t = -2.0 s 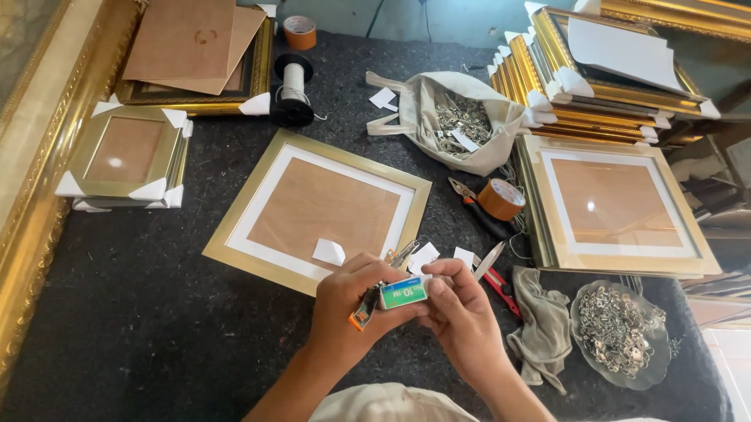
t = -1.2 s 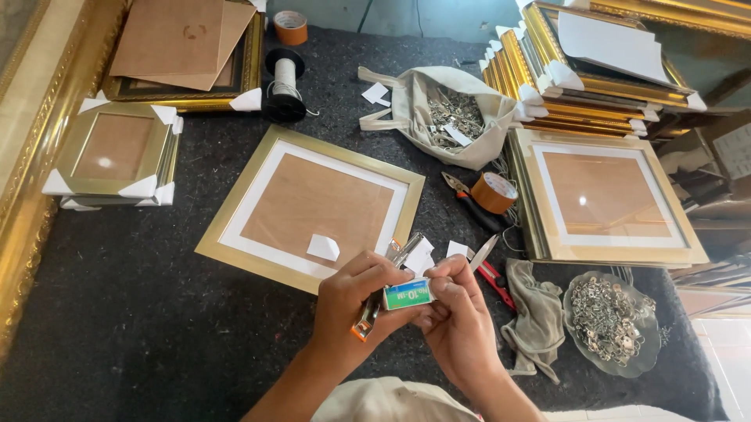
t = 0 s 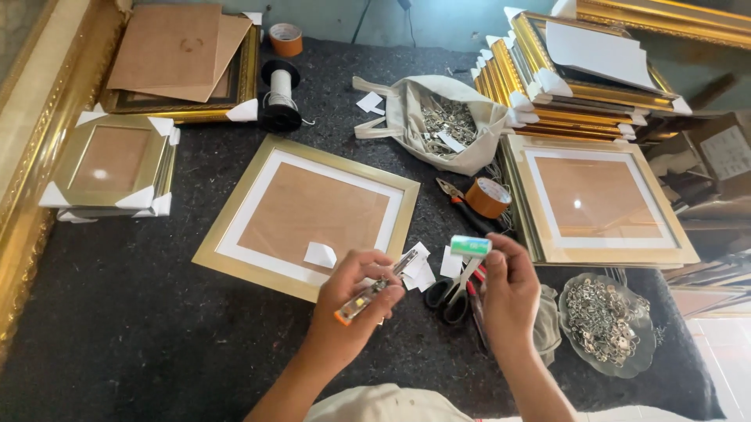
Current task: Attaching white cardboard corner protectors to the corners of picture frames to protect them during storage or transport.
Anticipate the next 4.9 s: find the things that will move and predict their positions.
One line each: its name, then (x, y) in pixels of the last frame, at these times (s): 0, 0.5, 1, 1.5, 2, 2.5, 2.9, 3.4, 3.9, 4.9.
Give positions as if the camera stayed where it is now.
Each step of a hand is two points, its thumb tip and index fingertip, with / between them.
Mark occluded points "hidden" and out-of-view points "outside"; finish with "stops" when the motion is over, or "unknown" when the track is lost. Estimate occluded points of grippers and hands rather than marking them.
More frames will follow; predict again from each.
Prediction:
orange and silver stapler: (375, 288) (363, 278) (363, 284) (363, 285) (363, 283) (356, 278) (371, 282) (380, 290) (393, 281) (418, 252)
white cardboard corner protector: (319, 254) (319, 254) (319, 254) (319, 254) (319, 254) (319, 254) (319, 254) (319, 254) (319, 254) (373, 233)
left hand: (400, 289)/(392, 268) (376, 281)/(370, 274) (386, 290)/(380, 278) (384, 291)/(383, 281) (387, 286)/(387, 279) (379, 283)/(374, 272) (384, 289)/(372, 279) (395, 297)/(388, 283) (390, 298)/(379, 266) (377, 241)/(379, 226)
right hand: (493, 252)/(487, 242) (453, 270)/(447, 258) (387, 287)/(387, 272) (394, 291)/(393, 275) (392, 289)/(390, 273) (400, 286)/(397, 275) (439, 259)/(409, 270) (411, 274)/(413, 284) (401, 289)/(381, 268) (391, 243)/(394, 237)

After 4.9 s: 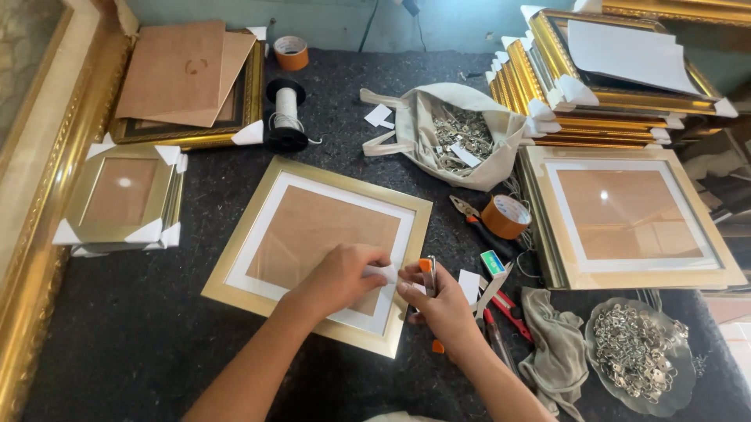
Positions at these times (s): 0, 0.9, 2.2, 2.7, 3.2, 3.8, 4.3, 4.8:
gold picture frame with white mat: (320, 251) (292, 235) (225, 341) (247, 289) (258, 310) (225, 340) (213, 342) (230, 371)
orange and silver stapler: (431, 293) (466, 259) (458, 338) (469, 323) (504, 324) (475, 375) (490, 370) (456, 371)
white cardboard corner protector: (383, 273) (432, 222) (422, 343) (427, 281) (432, 290) (419, 356) (429, 368) outside
left hand: (387, 282)/(389, 262) (345, 169)/(371, 156) (433, 362)/(450, 310) (430, 283)/(433, 271) (443, 293)/(442, 287) (436, 374)/(431, 342) (423, 360)/(417, 347) (416, 401)/(415, 390)
right hand: (401, 284)/(405, 276) (443, 244)/(449, 238) (416, 334)/(416, 311) (445, 298)/(435, 274) (466, 326)/(471, 321) (437, 344)/(439, 335) (467, 321)/(463, 295) (450, 405)/(418, 334)

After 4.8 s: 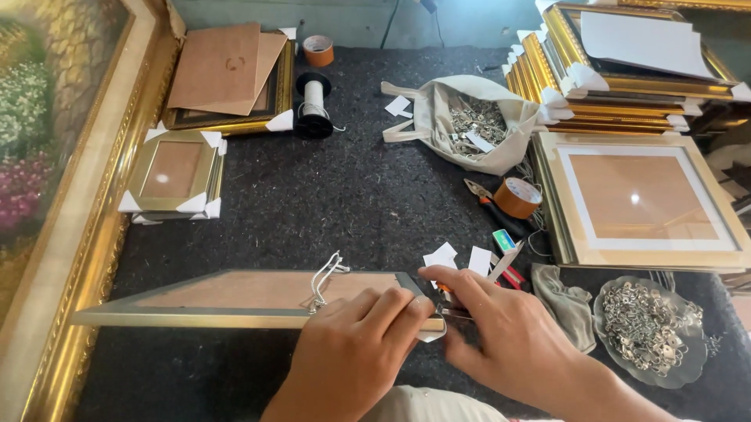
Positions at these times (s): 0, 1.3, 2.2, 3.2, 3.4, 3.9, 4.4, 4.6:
gold picture frame with white mat: (270, 298) (260, 305) (266, 232) (287, 239) (285, 244) (280, 244) (256, 262) (257, 276)
orange and silver stapler: (458, 305) (450, 304) (479, 230) (473, 212) (462, 233) (450, 222) (480, 273) (490, 285)
white cardboard corner protector: (432, 333) (424, 342) (419, 222) (418, 206) (419, 214) (427, 214) (423, 266) (424, 282)
left hand: (421, 316)/(420, 308) (411, 321)/(409, 321) (421, 221)/(406, 226) (416, 202)/(410, 195) (416, 212)/(409, 201) (416, 220)/(416, 199) (427, 279)/(412, 263) (424, 296)/(410, 277)
right hand: (452, 333)/(426, 274) (459, 347)/(416, 295) (446, 220)/(433, 212) (437, 213)/(430, 202) (420, 230)/(434, 194) (424, 224)/(423, 200) (454, 239)/(434, 223) (460, 226)/(457, 251)

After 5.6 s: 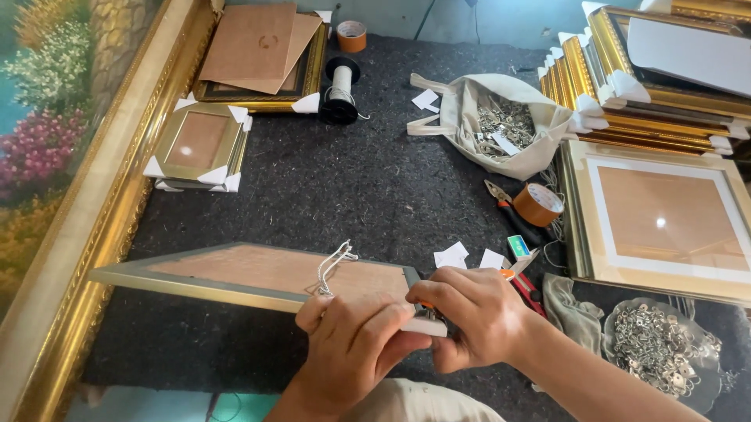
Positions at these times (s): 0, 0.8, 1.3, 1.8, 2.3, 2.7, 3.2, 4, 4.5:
gold picture frame with white mat: (276, 279) (272, 273) (330, 207) (395, 195) (317, 140) (344, 167) (348, 167) (345, 184) (340, 189)
orange and silver stapler: (452, 300) (470, 287) (500, 226) (523, 253) (521, 273) (481, 258) (499, 270) (549, 198) (535, 199)
white cardboard corner protector: (427, 326) (429, 307) (481, 198) (547, 208) (441, 209) (433, 231) (441, 230) hidden hidden
white cardboard corner protector: (490, 260) (490, 260) (490, 260) (490, 260) (490, 260) (495, 261) (500, 262) (559, 134) (544, 137)
left hand: (429, 344)/(405, 312) (416, 319)/(412, 288) (235, 180)/(148, 143) (336, 129)/(294, 140) (430, 117)/(380, 94) (449, 147)/(424, 116) (449, 149)/(422, 127) (472, 193)/(468, 142) (477, 174)/(466, 146)
right hand: (433, 330)/(414, 297) (435, 326)/(439, 270) (504, 195)/(488, 194) (572, 204)/(544, 195) (525, 243)/(514, 242) (453, 270)/(464, 250) (489, 281)/(489, 251) (520, 173)/(522, 177) (505, 172)/(506, 178)

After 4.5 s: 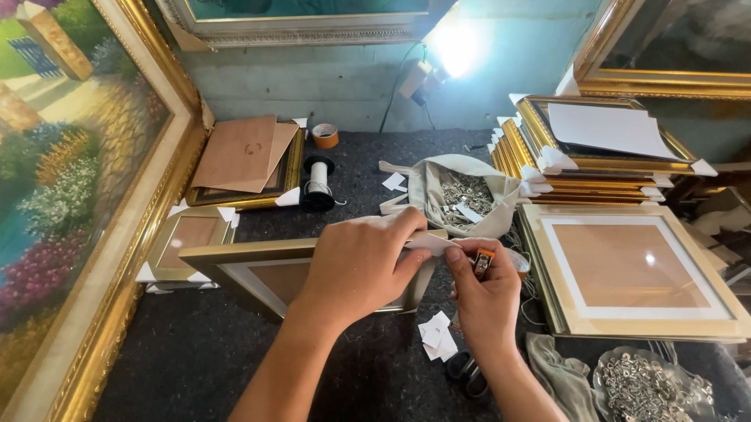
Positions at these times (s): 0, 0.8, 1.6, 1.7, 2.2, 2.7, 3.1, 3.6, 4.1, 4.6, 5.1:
gold picture frame with white mat: (315, 279) (317, 264) (312, 272) (311, 275) (310, 316) (322, 364) (324, 375) (321, 375) (320, 373) (298, 320) (315, 283)
orange and silver stapler: (481, 267) (438, 285) (455, 282) (460, 278) (484, 354) (491, 360) (506, 385) (505, 380) (493, 382) (468, 354) (479, 310)
white cardboard corner protector: (432, 243) (426, 221) (428, 238) (428, 245) (445, 308) (454, 408) outside outside outside (430, 333) (427, 272)
left hand: (427, 253)/(413, 232) (423, 230)/(411, 216) (426, 247)/(410, 236) (427, 252)/(414, 243) (445, 317)/(445, 298) (445, 387)/(442, 379) (441, 407)/(445, 395) (436, 411)/(438, 398) (436, 409)/(432, 404) (423, 327)/(411, 332) (417, 261)/(408, 267)
right hand: (453, 248)/(456, 252) (423, 282)/(447, 235) (428, 269)/(444, 240) (434, 263)/(436, 243) (469, 310)/(453, 288) (487, 363)/(475, 365) (470, 417)/(445, 361) (457, 412)/(443, 369) (449, 414)/(443, 379) (469, 296)/(440, 283) (471, 265)/(478, 283)

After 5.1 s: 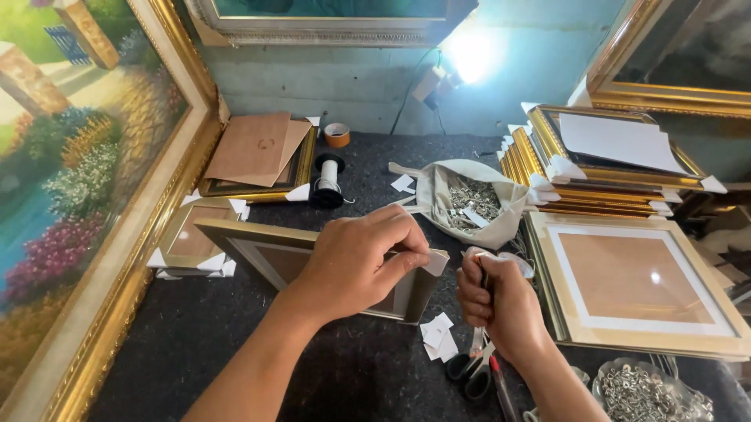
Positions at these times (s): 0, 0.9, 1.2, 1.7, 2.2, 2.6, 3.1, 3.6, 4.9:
gold picture frame with white mat: (326, 270) (334, 277) (338, 274) (341, 270) (336, 288) (307, 332) (274, 421) outside (319, 306)
orange and silver stapler: (481, 307) (476, 262) (479, 252) (464, 273) (463, 276) (476, 347) (429, 401) outside (459, 302)
white cardboard corner protector: hidden (398, 344) (404, 342) (410, 333) (415, 352) hidden hidden hidden (391, 385)
white cardboard corner protector: (435, 261) (430, 258) (434, 251) (430, 256) (440, 263) (418, 339) outside outside (426, 287)
left hand: (425, 255)/(416, 260) (423, 251)/(423, 247) (432, 244)/(426, 240) (430, 239)/(418, 218) (435, 264)/(430, 262) (407, 333)/(409, 325) outside outside (250, 409)/(228, 386)
right hand: (476, 263)/(482, 281) (440, 252)/(437, 253) (446, 243)/(449, 260) (441, 252)/(436, 234) (434, 268)/(433, 256) (465, 303)/(444, 282) outside/(421, 405) outside (429, 294)/(425, 276)

